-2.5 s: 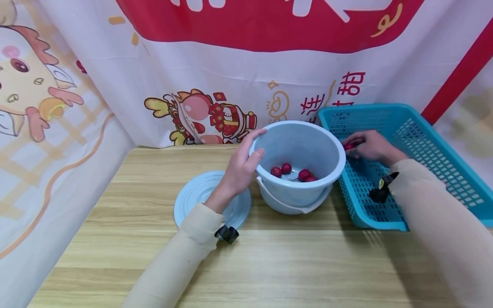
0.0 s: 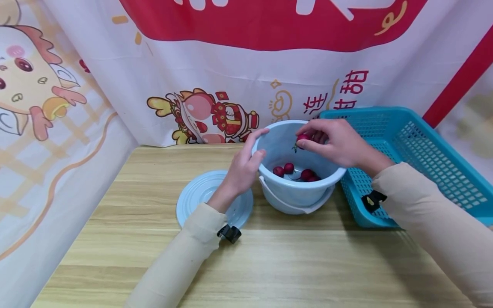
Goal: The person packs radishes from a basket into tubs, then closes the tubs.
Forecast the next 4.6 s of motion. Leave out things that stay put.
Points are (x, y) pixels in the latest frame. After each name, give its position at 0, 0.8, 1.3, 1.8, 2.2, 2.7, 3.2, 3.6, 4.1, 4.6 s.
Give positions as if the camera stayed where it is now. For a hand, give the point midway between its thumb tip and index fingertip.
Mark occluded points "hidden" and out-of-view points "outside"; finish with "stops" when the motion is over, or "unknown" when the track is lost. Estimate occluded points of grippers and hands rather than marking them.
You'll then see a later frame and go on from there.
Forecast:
small red radish: (303, 139) (302, 138) (295, 158) (287, 177) stops
right hand: (294, 141) (295, 141) (296, 140) (302, 134) (334, 115) (339, 133) (334, 143) (337, 147) (338, 147) (335, 120)

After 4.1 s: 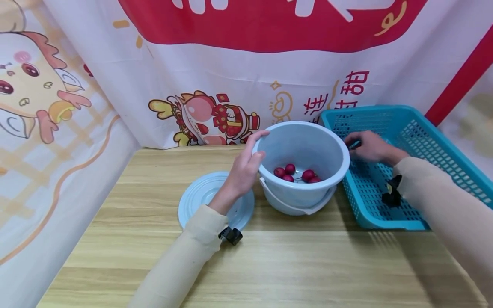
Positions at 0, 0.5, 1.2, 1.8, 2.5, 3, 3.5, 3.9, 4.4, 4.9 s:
small red radish: hidden (343, 122) (313, 120) (304, 131) (303, 132) hidden hidden hidden hidden hidden
right hand: (339, 148) (336, 121) (306, 121) (298, 132) (297, 131) (300, 131) (302, 131) (301, 132) stops

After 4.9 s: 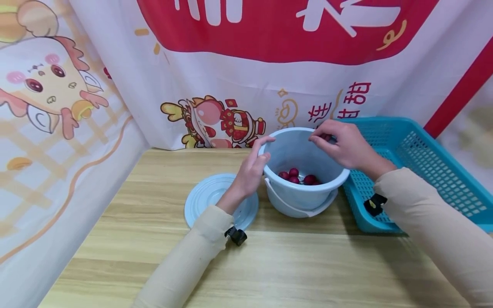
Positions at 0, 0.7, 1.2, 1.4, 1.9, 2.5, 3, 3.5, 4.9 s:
round light blue lid: (221, 204) (221, 204) (221, 204) (221, 204) (221, 204) (218, 207) (213, 207) (214, 206) (266, 143)
left hand: (268, 145) (269, 144) (246, 137) (224, 141) (184, 169) (184, 185) (177, 192) (176, 189) (221, 142)
right hand: (306, 141) (312, 132) (284, 125) (261, 129) (221, 160) (231, 187) (228, 193) (230, 187) (299, 125)

